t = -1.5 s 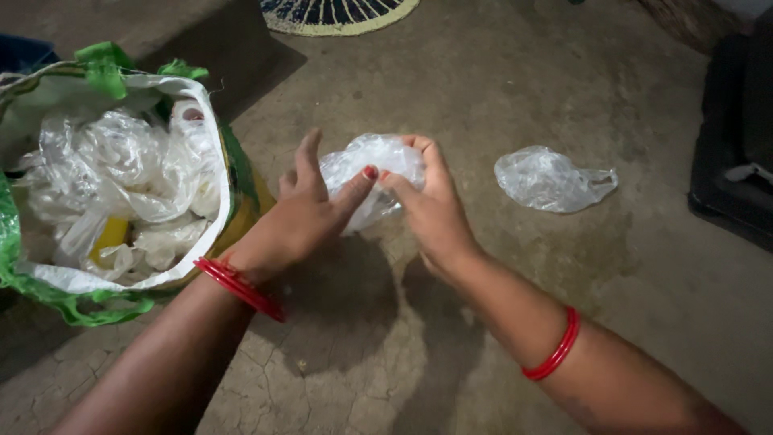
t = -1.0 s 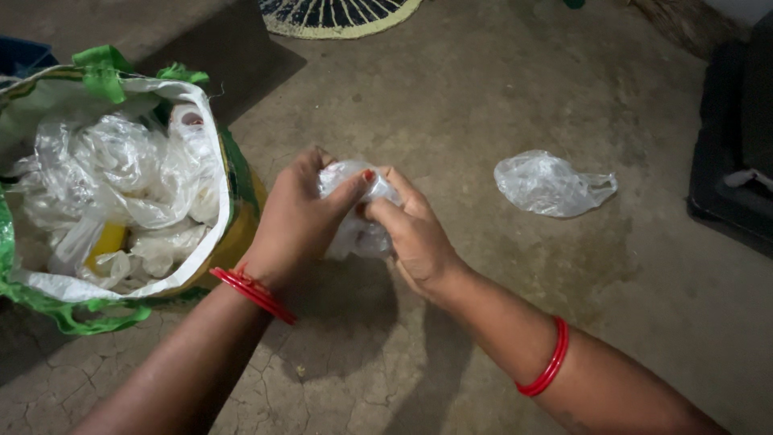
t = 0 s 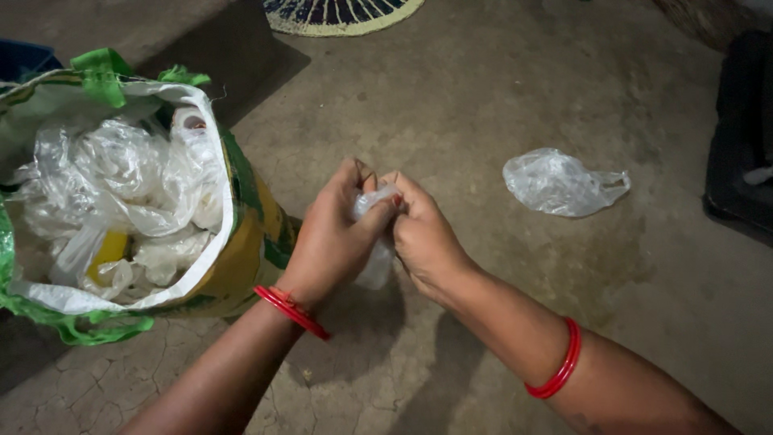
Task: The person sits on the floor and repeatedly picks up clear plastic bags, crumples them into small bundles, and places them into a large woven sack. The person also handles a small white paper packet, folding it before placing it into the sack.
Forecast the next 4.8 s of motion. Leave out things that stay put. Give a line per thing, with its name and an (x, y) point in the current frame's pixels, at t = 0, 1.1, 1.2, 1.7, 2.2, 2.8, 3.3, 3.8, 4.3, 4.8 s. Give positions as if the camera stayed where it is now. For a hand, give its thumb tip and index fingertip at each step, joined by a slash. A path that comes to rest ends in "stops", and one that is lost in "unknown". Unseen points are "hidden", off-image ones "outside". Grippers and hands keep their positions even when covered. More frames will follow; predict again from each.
clear plastic bag: (374, 230) (388, 215) (387, 213) (361, 197) (386, 220) (358, 206) (380, 224) (376, 221) (385, 236) (393, 237)
left hand: (399, 198)/(373, 194) (392, 240)/(370, 197) (391, 243)/(368, 205) (363, 222)/(345, 204) (400, 246)/(373, 171) (342, 231)/(324, 214) (374, 254)/(360, 178) (345, 233)/(340, 217) (396, 259)/(382, 217) (363, 245)/(364, 231)
right hand: (382, 217)/(369, 197) (392, 220)/(380, 199) (391, 219)/(379, 196) (366, 219)/(357, 168) (394, 214)/(381, 197) (379, 222)/(366, 178) (400, 217)/(387, 203) (387, 221)/(365, 207) (376, 184)/(382, 196) (388, 179)/(392, 209)

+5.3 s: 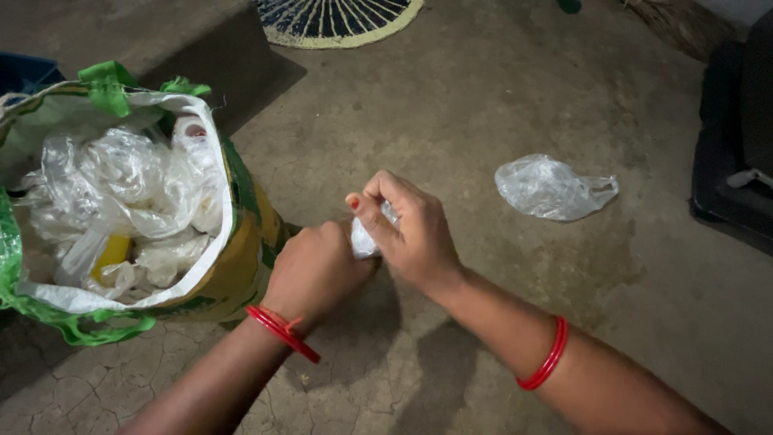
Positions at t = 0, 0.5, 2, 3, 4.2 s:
clear plastic bag: (368, 236) (367, 211) hidden hidden (202, 238)
left hand: (373, 260)/(348, 250) (372, 229)/(360, 204) (202, 262)/(200, 237) (194, 228)/(193, 237) (438, 181)/(424, 170)
right hand: (352, 198)/(371, 212) (383, 168)/(379, 192) (235, 271)/(233, 240) (241, 268)/(247, 249) (452, 199)/(448, 165)

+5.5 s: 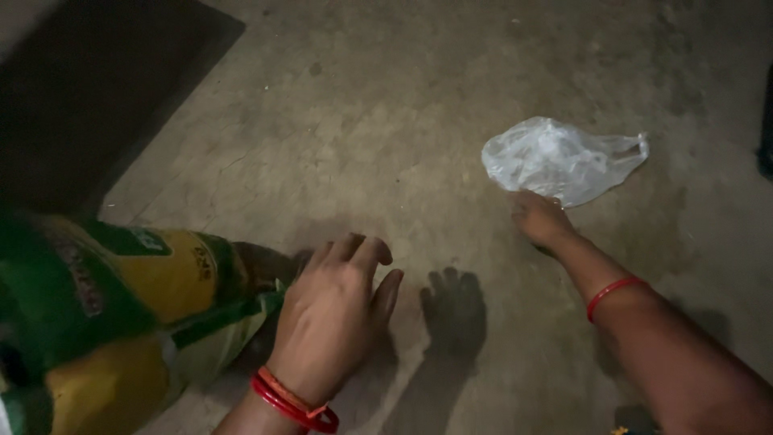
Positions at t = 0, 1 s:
clear plastic bag with handles: (556, 162) (387, 256)
left hand: (393, 276)/(381, 259) (316, 259)/(278, 205)
right hand: (516, 215)/(514, 195) (357, 373)/(311, 244)

